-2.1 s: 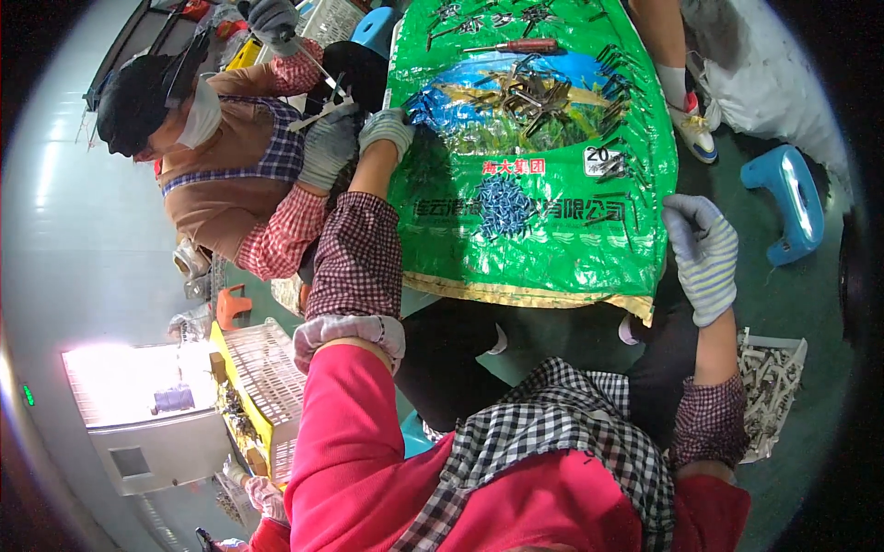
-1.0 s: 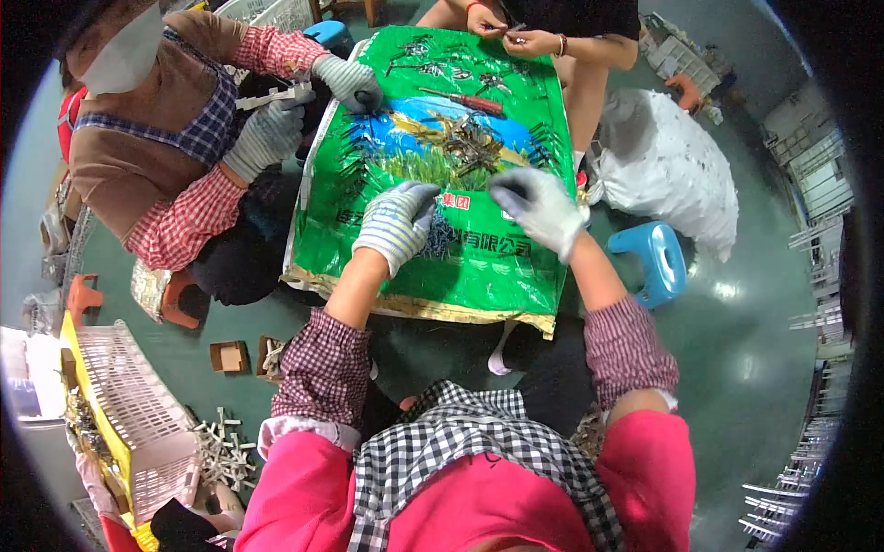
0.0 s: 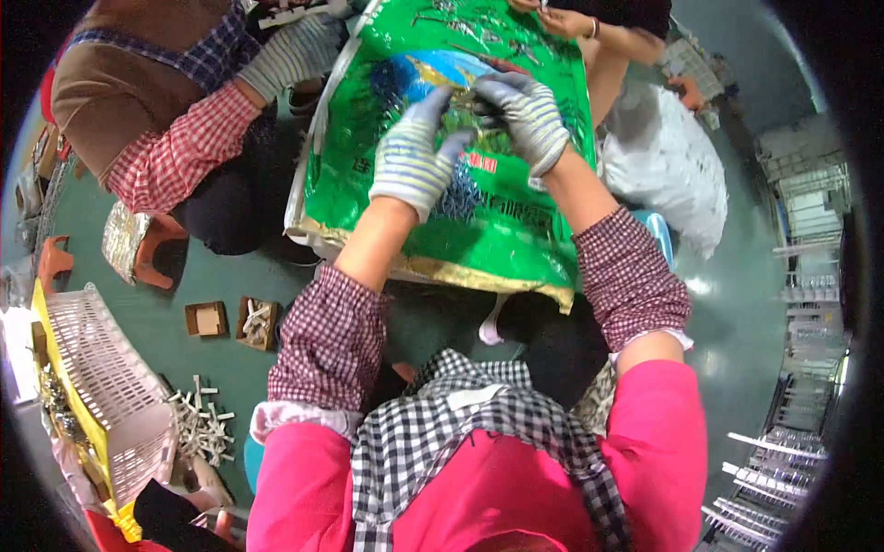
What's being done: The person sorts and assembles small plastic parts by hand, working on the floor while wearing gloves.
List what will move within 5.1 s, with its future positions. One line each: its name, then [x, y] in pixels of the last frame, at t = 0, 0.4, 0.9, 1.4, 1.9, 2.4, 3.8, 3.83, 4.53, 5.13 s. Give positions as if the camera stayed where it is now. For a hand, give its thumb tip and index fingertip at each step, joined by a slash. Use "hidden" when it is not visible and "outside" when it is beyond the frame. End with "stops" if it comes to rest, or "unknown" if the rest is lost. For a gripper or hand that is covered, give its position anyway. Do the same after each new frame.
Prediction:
small dark metal strip: [477, 97] [487, 136] [430, 141] [440, 138] [439, 137] [430, 118] [399, 56] [397, 59] hidden hidden
left hand: [464, 131]/[446, 92] [404, 103]/[403, 86] [420, 117]/[428, 109] [436, 126]/[445, 112] [440, 132]/[452, 114] [425, 124]/[433, 100] [457, 140]/[453, 111] [457, 141]/[454, 112] [347, 86]/[355, 76] [354, 87]/[363, 78]
right hand: [482, 82]/[476, 84] [484, 147]/[483, 137] [473, 161]/[473, 154] [451, 140]/[451, 136] [437, 132]/[436, 122] [430, 123]/[425, 114] [394, 53]/[406, 50] [395, 54]/[407, 51] [501, 117]/[498, 112] [459, 109]/[464, 94]

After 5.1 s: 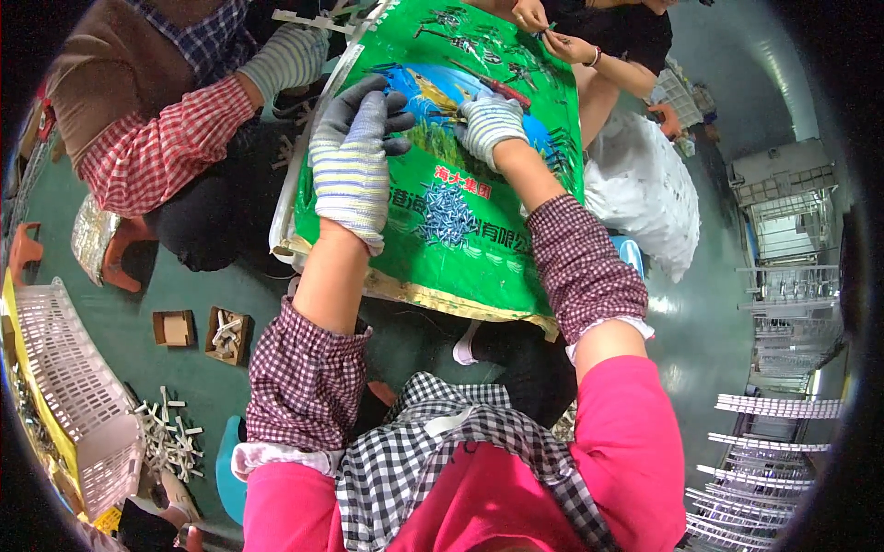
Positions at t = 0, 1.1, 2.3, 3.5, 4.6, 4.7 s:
small dark metal strip: [464, 113] [447, 121] [429, 137] [411, 155] hidden hidden
left hand: [374, 93]/[381, 83] [430, 116]/[429, 104] [442, 137]/[445, 131] [417, 152]/[419, 139] [555, 239]/[550, 231] [556, 239]/[551, 231]
right hand: [460, 127]/[465, 112] [479, 115]/[470, 114] [485, 153]/[482, 147] [429, 162]/[427, 154] [554, 237]/[550, 230] [553, 236]/[550, 230]

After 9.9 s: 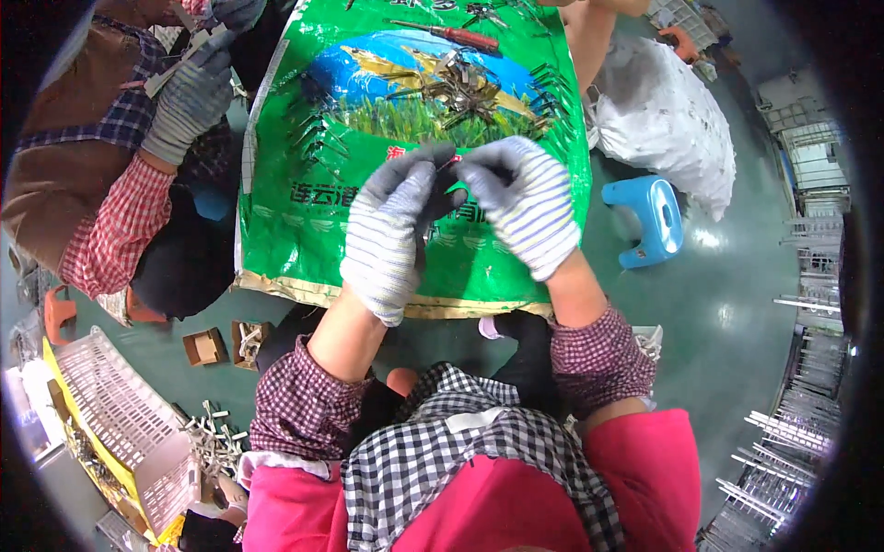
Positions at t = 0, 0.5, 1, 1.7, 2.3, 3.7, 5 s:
small dark metal strip: [445, 171] [418, 210] [418, 186] [422, 171] [429, 186] [427, 166] [412, 200]
left hand: [425, 165]/[440, 152] [403, 165]/[417, 146] [409, 196]/[420, 153] [415, 166]/[417, 141] [380, 162]/[398, 136] [420, 192]/[415, 165] [397, 194]/[408, 182]
right hand: [468, 176]/[469, 166] [430, 199]/[428, 185] [422, 192]/[428, 180] [423, 166]/[426, 147] [433, 160]/[435, 144] [443, 164]/[442, 169] [419, 208]/[419, 198]

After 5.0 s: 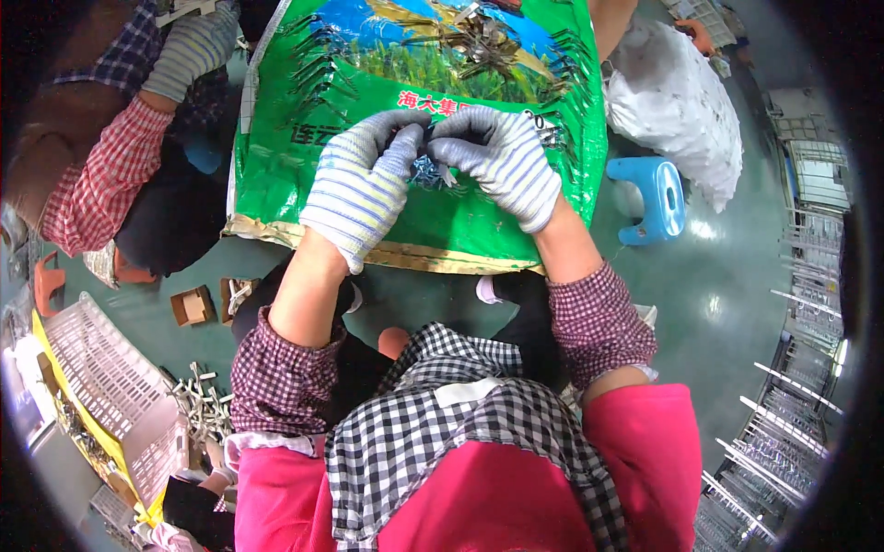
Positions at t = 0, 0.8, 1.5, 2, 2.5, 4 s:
small dark metal strip: [430, 141] [457, 128] [344, 2] hidden hidden hidden
small dark metal strip: hidden hidden hidden hidden [452, 31] [358, 67]
left hand: [416, 132]/[427, 122] [441, 137]/[447, 113] [431, 139]/[418, 84] [258, 58]/[280, 39] [275, 48]/[300, 32] [376, 68]/[385, 45]
right hand: [437, 151]/[436, 140] [457, 141]/[457, 109] [338, 1]/outside [471, 11]/[473, 3] [458, 45]/[459, 32] [460, 147]/[458, 135]

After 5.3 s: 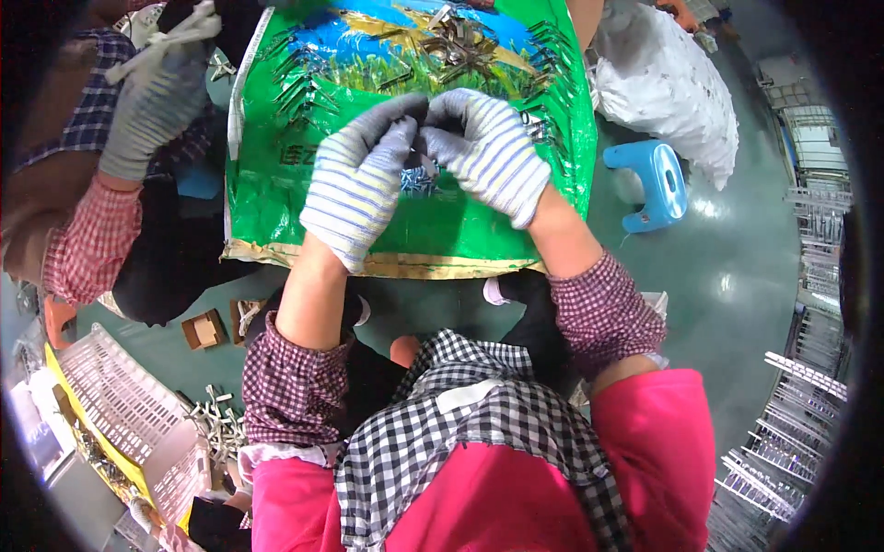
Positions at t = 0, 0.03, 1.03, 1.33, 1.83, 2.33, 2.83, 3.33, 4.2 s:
small dark metal strip: [418, 138] [419, 135] [350, 16] [325, 16] hidden hidden hidden hidden hidden
small dark metal strip: hidden hidden hidden hidden hidden hidden [394, 45] [389, 67] [391, 72]
left hand: [411, 126]/[425, 104] [412, 127]/[424, 104] [432, 155]/[420, 102] [405, 161]/[399, 117] [210, 108]/[240, 79] [296, 79]/[326, 78] [350, 53]/[358, 46] [390, 67]/[404, 63] [396, 89]/[411, 76]
right hand: [420, 139]/[421, 126] [422, 138]/[423, 124] [339, 15]/[355, 7] [317, 18]/[328, 6] [463, 57]/[463, 49] [424, 105]/[420, 76] [433, 55]/[420, 47] [469, 128]/[459, 101] [457, 162]/[456, 152]

